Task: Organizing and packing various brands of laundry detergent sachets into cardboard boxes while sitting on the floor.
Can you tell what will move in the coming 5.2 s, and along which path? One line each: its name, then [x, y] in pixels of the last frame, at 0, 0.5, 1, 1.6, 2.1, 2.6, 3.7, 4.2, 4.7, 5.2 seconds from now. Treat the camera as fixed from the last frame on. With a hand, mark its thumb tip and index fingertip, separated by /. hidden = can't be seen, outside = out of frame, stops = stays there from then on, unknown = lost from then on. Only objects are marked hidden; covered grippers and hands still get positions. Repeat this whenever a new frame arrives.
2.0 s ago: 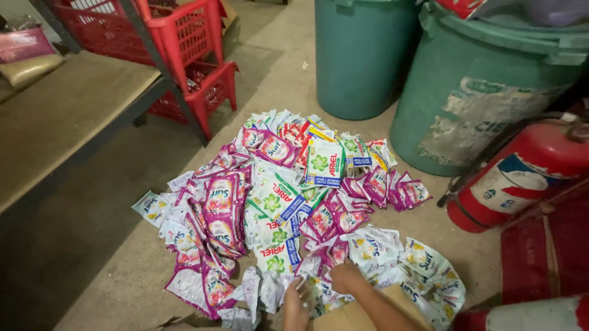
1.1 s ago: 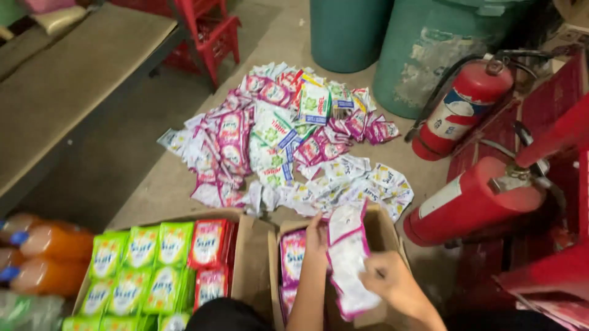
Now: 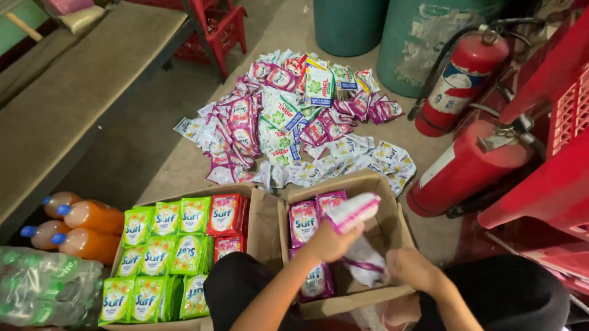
strip of purple Surf detergent sachets: [356, 234] [335, 221] [354, 249] [356, 236] [352, 238] [350, 246] [350, 249] [346, 238] [346, 249] [351, 258]
left hand: [363, 225]/[369, 205] [378, 252]/[358, 219] [340, 227]/[337, 228] [344, 227]/[348, 221] [347, 228]/[350, 218] [343, 227]/[344, 225] [343, 230]/[341, 227] [329, 222]/[355, 248] [345, 240]/[352, 236] [344, 232]/[350, 235]
right hand: [386, 267]/[391, 267] [356, 244]/[355, 220] [364, 236]/[354, 235] [366, 228]/[380, 216] [365, 230]/[362, 220] [366, 233]/[363, 225] [372, 235]/[368, 229] [373, 249]/[364, 245] [370, 231]/[372, 229] [367, 230]/[365, 231]

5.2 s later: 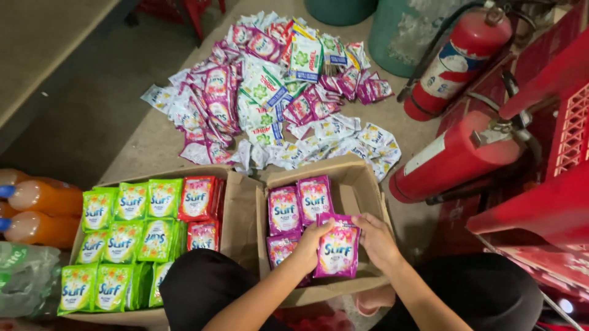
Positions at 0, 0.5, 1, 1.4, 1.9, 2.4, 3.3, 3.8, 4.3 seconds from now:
right hand: [356, 218]/[354, 220] [355, 220]/[357, 215] [348, 227]/[344, 219] [346, 227]/[340, 222] [345, 227]/[341, 222] [347, 223]/[345, 217] [344, 226]/[345, 219] [346, 227]/[346, 219] [356, 222]/[358, 220]

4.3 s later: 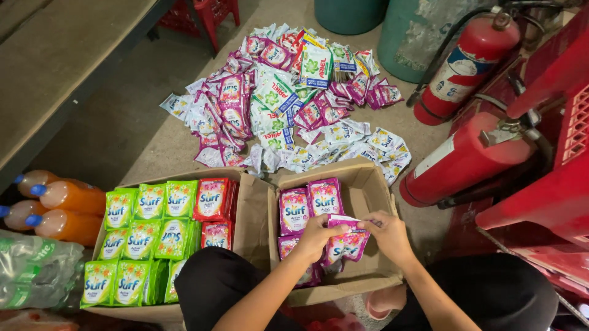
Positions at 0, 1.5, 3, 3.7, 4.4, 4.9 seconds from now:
left hand: [346, 228]/[346, 223] [340, 225]/[341, 222] [346, 232]/[339, 236] [348, 238]/[347, 227] [340, 229]/[342, 229] [314, 207]/[322, 217]
right hand: [362, 225]/[363, 222] [349, 230]/[353, 215] [354, 231]/[361, 231] [359, 235]/[357, 229] [352, 235]/[351, 229] [372, 229]/[364, 219]

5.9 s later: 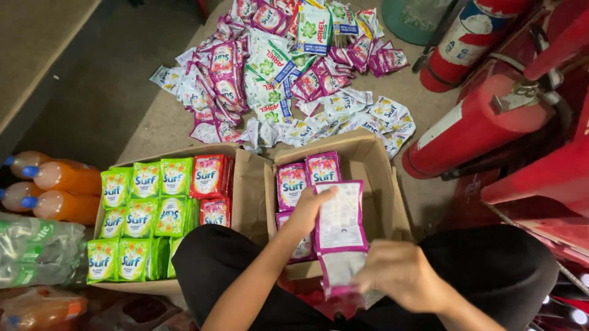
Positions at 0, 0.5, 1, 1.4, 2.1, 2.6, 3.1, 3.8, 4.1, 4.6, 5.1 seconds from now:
strip of purple Surf detergent sachets: [341, 234] [358, 213] [354, 214] [356, 212] [356, 215] [360, 217] [360, 220] [361, 220] [347, 227] [360, 228] [368, 238]
left hand: [334, 192]/[341, 194] [341, 218]/[338, 230] [365, 230]/[366, 211] [364, 229]/[366, 210] [363, 231]/[363, 216] [353, 213]/[340, 201] [350, 213]/[352, 208] [331, 198]/[359, 208] [337, 189]/[344, 178] [353, 205]/[356, 194] [354, 215]/[370, 208]
right hand: [367, 283]/[359, 281] [368, 218]/[367, 201] [372, 213]/[368, 195] [373, 213]/[368, 203] [372, 214]/[367, 207] [374, 209]/[371, 205] [370, 211]/[369, 208] [380, 235]/[371, 226] [368, 284]/[360, 273] [386, 247]/[382, 241] [384, 214]/[383, 210]

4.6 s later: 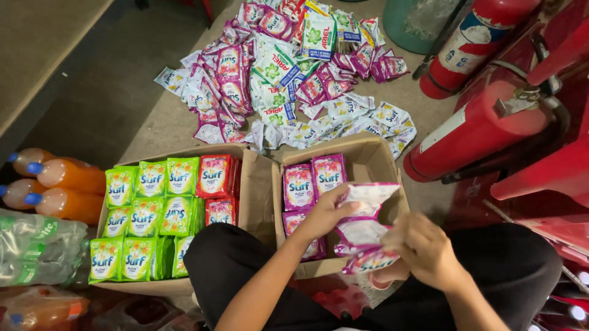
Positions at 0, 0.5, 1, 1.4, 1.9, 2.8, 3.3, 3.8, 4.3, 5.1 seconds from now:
strip of purple Surf detergent sachets: [366, 228] [375, 237] [371, 219] [357, 217] [355, 212] [354, 220] [357, 207] [359, 216] [364, 219] [360, 227]
left hand: [358, 206]/[360, 195] [361, 214]/[376, 209] [361, 218]/[366, 213] [351, 209]/[355, 209] [354, 214]/[345, 205] [347, 212]/[347, 204] [338, 211]/[341, 197] [344, 207]/[341, 199] [350, 218]/[335, 196] [311, 188]/[323, 190]
right hand: [393, 246]/[390, 239] [391, 213]/[390, 209] [371, 179]/[374, 178] [367, 196]/[351, 206] [365, 213]/[359, 215] [363, 240]/[366, 206] [370, 219]/[368, 205] [376, 205]/[364, 205] [396, 194]/[366, 205] [364, 216]/[358, 211]

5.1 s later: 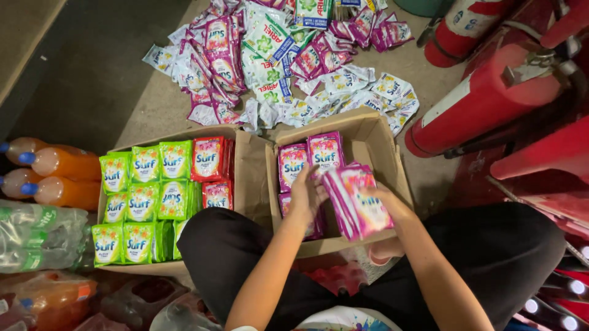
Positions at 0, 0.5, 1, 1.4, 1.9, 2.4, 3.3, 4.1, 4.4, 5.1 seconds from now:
strip of purple Surf detergent sachets: [358, 201] [349, 195] [351, 195] [350, 206] [349, 214] [343, 217] [340, 210] [344, 224] [344, 224] hidden
left hand: [306, 164]/[320, 165] [346, 188]/[343, 177] [350, 190]/[348, 181] [350, 200]/[351, 199] [349, 207]/[352, 207] [343, 218]/[338, 210] [350, 220]/[342, 216] [361, 212]/[358, 206] [308, 154]/[307, 156] [212, 110]/[205, 109]
right hand: [362, 190]/[357, 185] [355, 182]/[364, 167] [366, 176]/[372, 174] [356, 186]/[349, 192] [349, 201]/[346, 211] [344, 214]/[339, 218] [342, 210]/[341, 205] [377, 188]/[375, 183] [349, 163]/[346, 159] [239, 124]/[239, 119]

